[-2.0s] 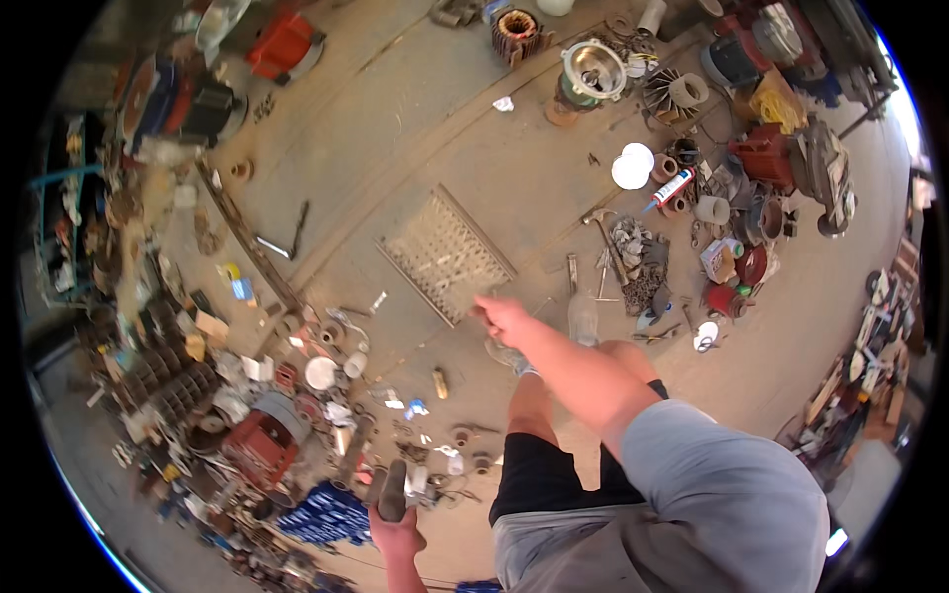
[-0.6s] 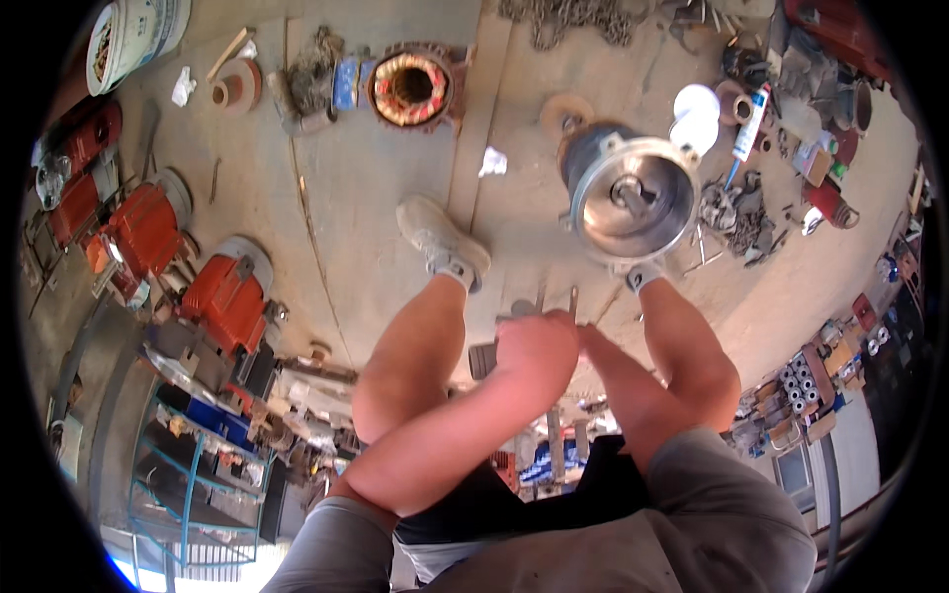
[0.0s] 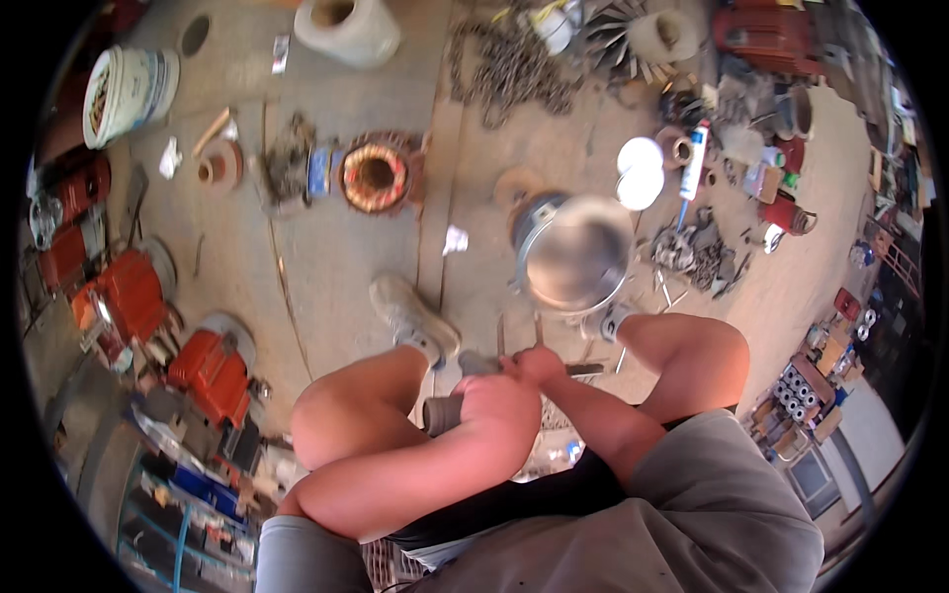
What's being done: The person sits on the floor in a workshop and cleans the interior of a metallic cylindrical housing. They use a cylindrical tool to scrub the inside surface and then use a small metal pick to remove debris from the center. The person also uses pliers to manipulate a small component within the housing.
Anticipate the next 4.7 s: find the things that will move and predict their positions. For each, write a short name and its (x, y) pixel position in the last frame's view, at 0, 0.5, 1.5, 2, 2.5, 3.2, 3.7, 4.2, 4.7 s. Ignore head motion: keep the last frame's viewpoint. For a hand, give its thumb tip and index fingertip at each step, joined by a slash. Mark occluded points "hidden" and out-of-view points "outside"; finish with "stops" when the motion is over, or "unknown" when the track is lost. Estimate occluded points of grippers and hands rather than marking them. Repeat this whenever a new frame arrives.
T-shaped metal pipe tool: (460, 391) (480, 400) (565, 431) (599, 324) (592, 289) (586, 280) (592, 291) (600, 285) (420, 293)
thin metal pick (hex key): hidden hidden (820, 293) (699, 261) (630, 265) (633, 265) (649, 279) (655, 243) (585, 237)
left hand: (504, 407)/(503, 380) (523, 382)/(513, 365) (549, 458)/(571, 406) (591, 362)/(598, 289) (587, 333)/(586, 260) (576, 321)/(584, 248) (581, 329)/(592, 258) (592, 329)/(591, 267) (384, 353)/(416, 225)
right hand: (501, 362)/(517, 369) (499, 289)/(498, 285) (808, 309)/(820, 279) (703, 264)/(709, 240) (632, 263)/(641, 251) (637, 259)/(644, 250) (654, 275)/(659, 264) (679, 218)/(681, 207) (583, 254)/(577, 223)

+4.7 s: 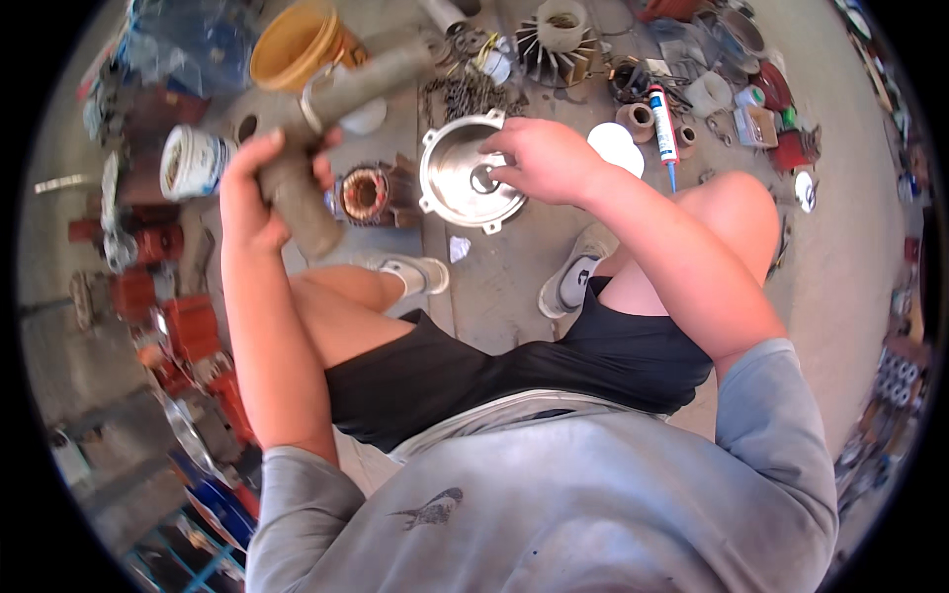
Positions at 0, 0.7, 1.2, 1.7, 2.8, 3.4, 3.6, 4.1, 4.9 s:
T-shaped metal pipe tool: (308, 136) (369, 153) (335, 143) (332, 131) (348, 132) (349, 147) (361, 135) (380, 136) (365, 145)
thin metal pick (hex key): (498, 160) (504, 165) (508, 159) (490, 161) (494, 103) (526, 98) (526, 92) (524, 78) (521, 55)
left hand: (271, 133)/(314, 112) (344, 105)/(369, 98) (313, 120)/(349, 110) (307, 116)/(337, 104) (323, 118)/(353, 108) (324, 142)/(355, 130) (337, 126)/(374, 116) (354, 128)/(388, 119) (341, 134)/(372, 122)
right hand: (500, 174)/(489, 153) (504, 180)/(498, 163) (512, 169)/(485, 151) (502, 176)/(477, 161) (486, 111)/(483, 89) (523, 97)/(512, 98) (496, 177)/(484, 169) (502, 180)/(498, 181) (521, 68)/(497, 74)

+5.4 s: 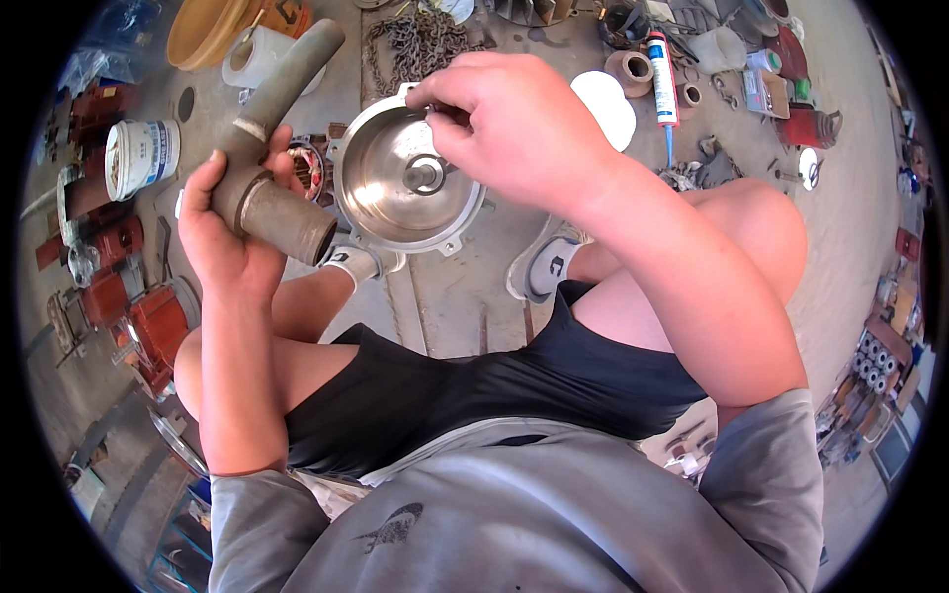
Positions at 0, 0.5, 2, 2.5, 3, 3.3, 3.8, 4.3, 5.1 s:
T-shaped metal pipe tool: (252, 156) (250, 168) (292, 266) (321, 244) (375, 191) stops
thin metal pick (hex key): (440, 122) (439, 131) (449, 190) (454, 195) (452, 193) (448, 191) (449, 190) (447, 188) (450, 196)
left hand: (215, 159)/(260, 124) (207, 173)/(252, 133) (313, 319)/(288, 225) (327, 300)/(318, 205) (371, 248)/(359, 163) (390, 243)/(375, 161) (390, 239)/(380, 164) (380, 252)/(382, 168) (395, 249)/(382, 167)
right hand: (445, 121)/(424, 105) (437, 126)/(417, 112) (479, 238)/(463, 234) (482, 245)/(464, 239) (474, 253)/(455, 244) (468, 257)/(453, 251) (463, 261)/(447, 251) (466, 257)/(443, 250) (468, 273)/(449, 256)

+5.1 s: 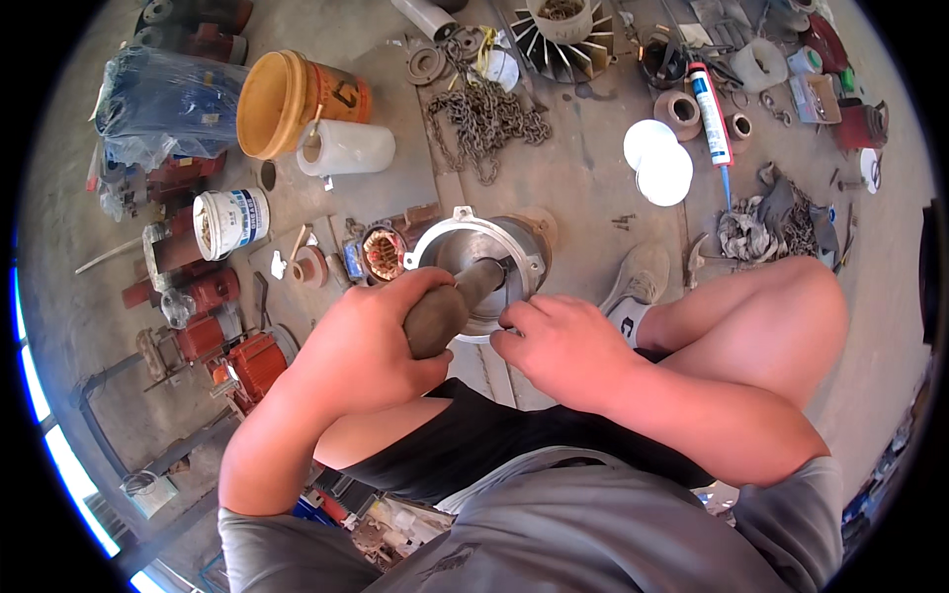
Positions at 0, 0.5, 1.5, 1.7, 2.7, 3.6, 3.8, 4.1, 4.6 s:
T-shaped metal pipe tool: (445, 310) (444, 315) (447, 310) (450, 307) (454, 296) (358, 340) (361, 351) (399, 405) (449, 525)
thin metal pick (hex key): (507, 294) (508, 293) (503, 260) (496, 255) (491, 240) (488, 236) (488, 240) (492, 237) (510, 232)
left hand: (458, 354)/(444, 288) (451, 351)/(439, 293) (438, 346)/(448, 285) (440, 344)/(449, 284) (439, 342)/(451, 274) (357, 383)/(360, 312) (359, 392)/(362, 322) (385, 444)/(392, 391) (460, 555)/(469, 529)
right hand: (524, 358)/(508, 344) (533, 354)/(512, 341) (502, 257)/(493, 244) (491, 248)/(483, 236) (485, 239)/(477, 225) (474, 232)/(469, 223) (471, 230)/(467, 221) (475, 217)/(477, 206) (484, 213)/(486, 199)

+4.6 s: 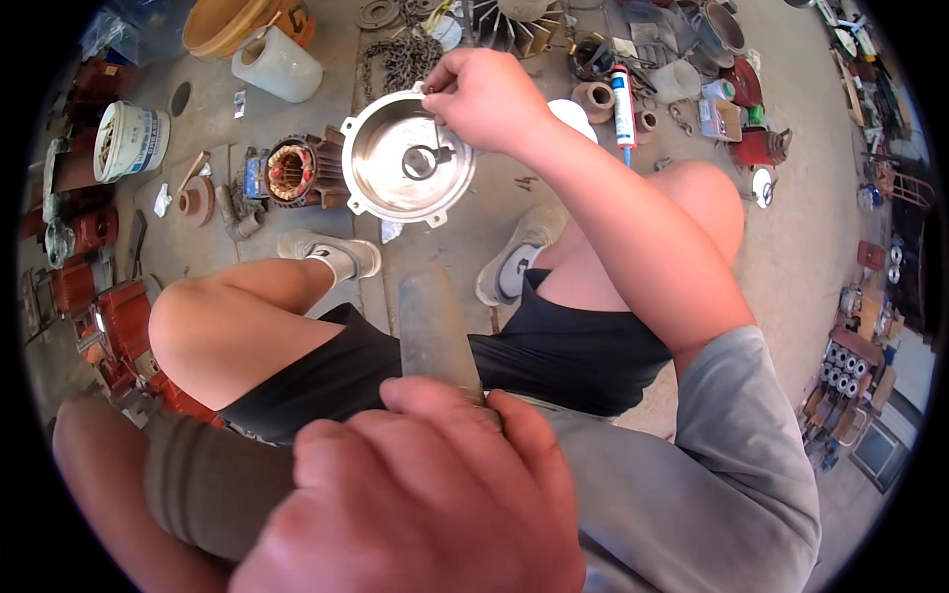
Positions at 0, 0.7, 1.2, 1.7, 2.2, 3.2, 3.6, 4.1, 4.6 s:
T-shaped metal pipe tool: (393, 423) (294, 233) (373, 167) (382, 160) stops
thin metal pick (hex key): (437, 129) (430, 162) (467, 111) (480, 100) (496, 102) (484, 93) (498, 87) (487, 105) (446, 137)
left hand: (417, 479)/(429, 418) (295, 311)/(298, 198) (364, 212)/(370, 141) (376, 199)/(380, 138) (370, 206)/(378, 147) (373, 211)/(384, 155) (370, 213)/(381, 159) (353, 204)/(381, 150) (354, 205)/(387, 153)
right hand: (419, 103)/(420, 96) (443, 209)/(438, 208) (475, 92)/(482, 82) (479, 88)/(486, 79) (507, 95)/(507, 83) (485, 103)/(488, 96) (512, 86)/(515, 83) (501, 96)/(503, 91) (456, 146)/(454, 139)

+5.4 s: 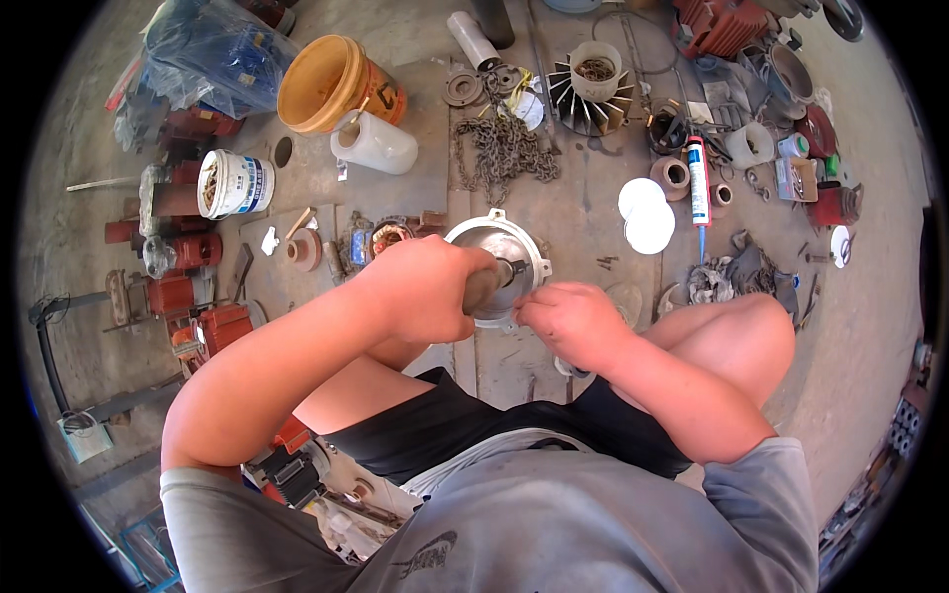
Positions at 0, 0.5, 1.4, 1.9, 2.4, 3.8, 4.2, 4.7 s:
right hand: (539, 323)/(524, 318) (529, 329)/(518, 321) (523, 329)/(511, 319) (520, 316)/(513, 307) (505, 260)/(509, 254) (528, 327)/(530, 323) (522, 330)/(523, 326) (516, 313)/(522, 307)

